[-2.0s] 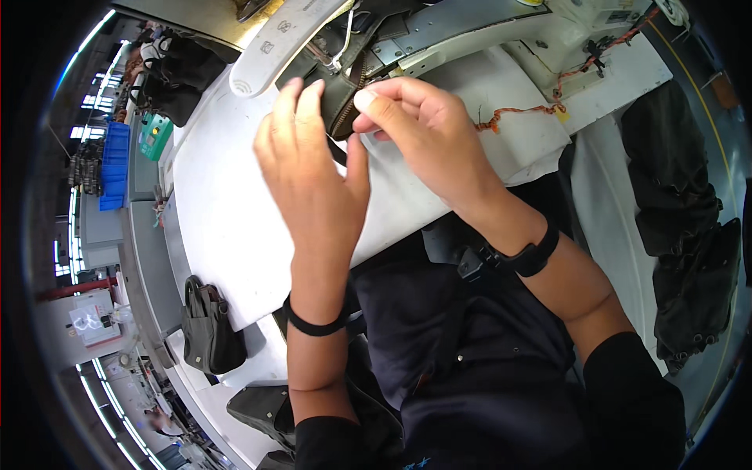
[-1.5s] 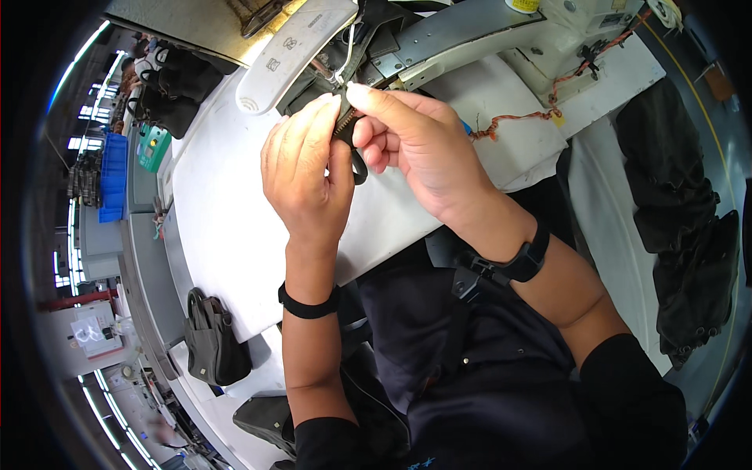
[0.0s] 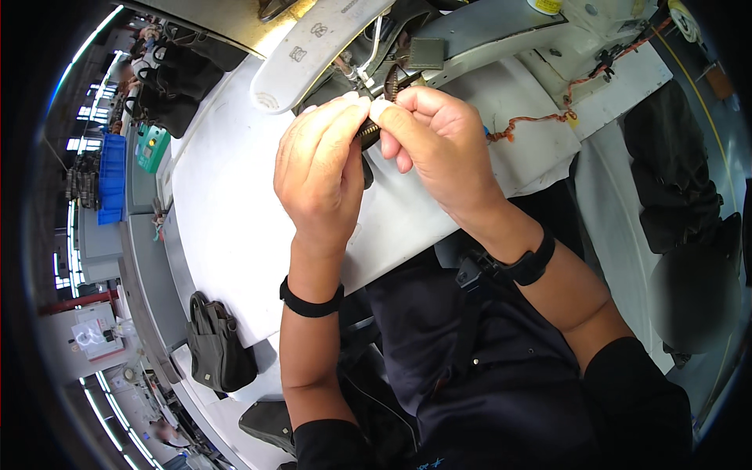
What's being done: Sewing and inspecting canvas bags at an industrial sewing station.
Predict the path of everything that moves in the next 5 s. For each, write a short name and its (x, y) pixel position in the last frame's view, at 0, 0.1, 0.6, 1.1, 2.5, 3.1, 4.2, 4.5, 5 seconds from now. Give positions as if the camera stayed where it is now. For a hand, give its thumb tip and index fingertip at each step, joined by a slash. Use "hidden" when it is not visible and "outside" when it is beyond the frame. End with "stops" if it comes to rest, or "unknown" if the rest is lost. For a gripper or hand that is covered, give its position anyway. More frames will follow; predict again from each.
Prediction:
hinged metal sewing guide arm: hidden hidden hidden (390, 27) (391, 64) (380, 57) (391, 36) stops
left hand: (351, 128)/(362, 105) (349, 126)/(362, 106) (347, 122)/(360, 104) (345, 123)/(358, 105) (354, 115)/(360, 98) (376, 109)/(360, 98) (364, 117)/(361, 109) (366, 115)/(363, 108) (367, 122)/(366, 112)
right hand: (379, 109)/(383, 129) (379, 109)/(383, 129) (380, 104)/(386, 124) (397, 48)/(413, 49) (391, 89)/(396, 112) (390, 72)/(391, 105) (383, 118)/(376, 124) (378, 117)/(370, 120) (380, 117)/(369, 118)

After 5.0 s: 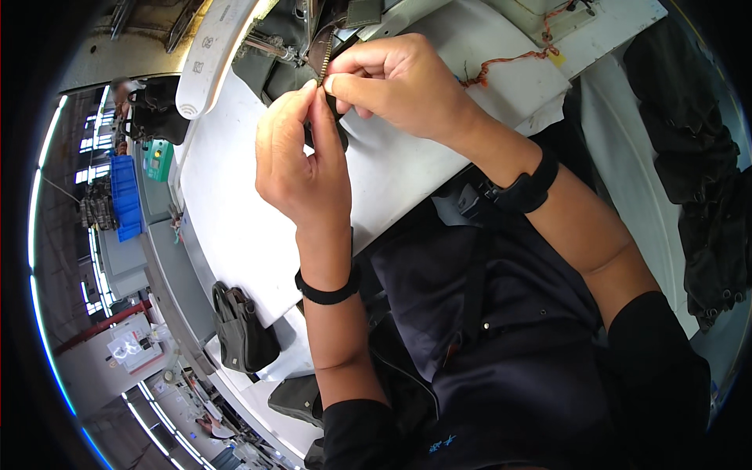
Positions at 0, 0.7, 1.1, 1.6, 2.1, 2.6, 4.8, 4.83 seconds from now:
left hand: (320, 94)/(315, 85) (316, 99)/(310, 82) (304, 91)/(301, 79) (316, 100)/(313, 83) (314, 103)/(304, 82) (311, 104)/(312, 84) (304, 90)/(303, 77) (302, 88)/(302, 77)
right hand: (333, 86)/(325, 89) (341, 90)/(328, 100) (343, 87)/(323, 97) (330, 85)/(329, 103) (323, 77)/(333, 108) (331, 79)/(341, 102) (307, 29)/(320, 51) (308, 29)/(323, 53)

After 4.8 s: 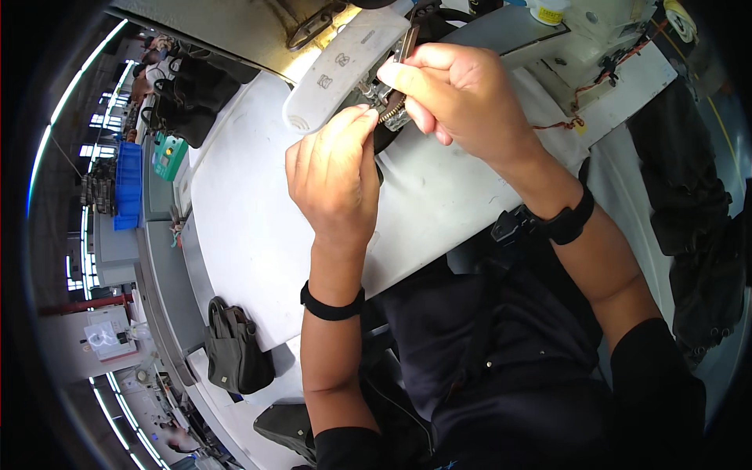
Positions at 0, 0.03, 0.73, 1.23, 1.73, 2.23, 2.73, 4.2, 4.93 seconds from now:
olive canvas zipper bag with handles: (370, 112) (369, 113) (370, 116) (359, 112) (345, 118) (319, 129) (310, 140) (383, 243) (398, 242)
left hand: (364, 128)/(370, 116) (363, 125)/(370, 115) (360, 122)/(363, 111) (357, 123)/(355, 108) (299, 95)/(309, 65) (330, 122)/(305, 113) (323, 133)/(293, 140) (354, 118)/(355, 99) (377, 117)/(369, 93)
right hand: (390, 71)/(393, 95) (391, 72)/(397, 98) (393, 76)/(393, 94) (393, 75)/(387, 87) (393, 73)/(393, 93) (389, 75)/(391, 89) (422, 98)/(422, 101) (445, 277)/(426, 263) (708, 239)/(703, 203)

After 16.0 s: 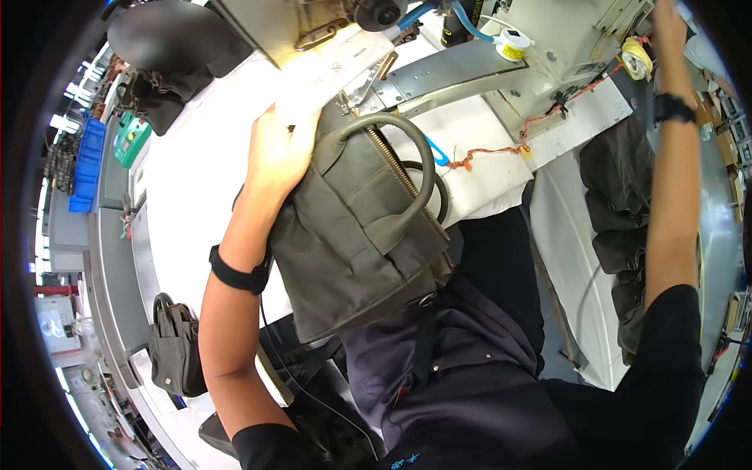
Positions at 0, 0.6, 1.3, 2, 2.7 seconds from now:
olive canvas zipper bag with handles: (353, 223) (346, 229) (350, 225) (306, 260) (278, 287)
blue thread snips: (436, 150) (436, 150) (436, 150) (420, 139) (284, 197)
hinged metal sewing guide arm: (383, 68) (383, 68) (369, 74) hidden hidden
left hand: (312, 105)/(311, 98) (311, 103)/(308, 100) (315, 104)/(313, 102) (269, 155)/(255, 177) (240, 194)/(234, 196)

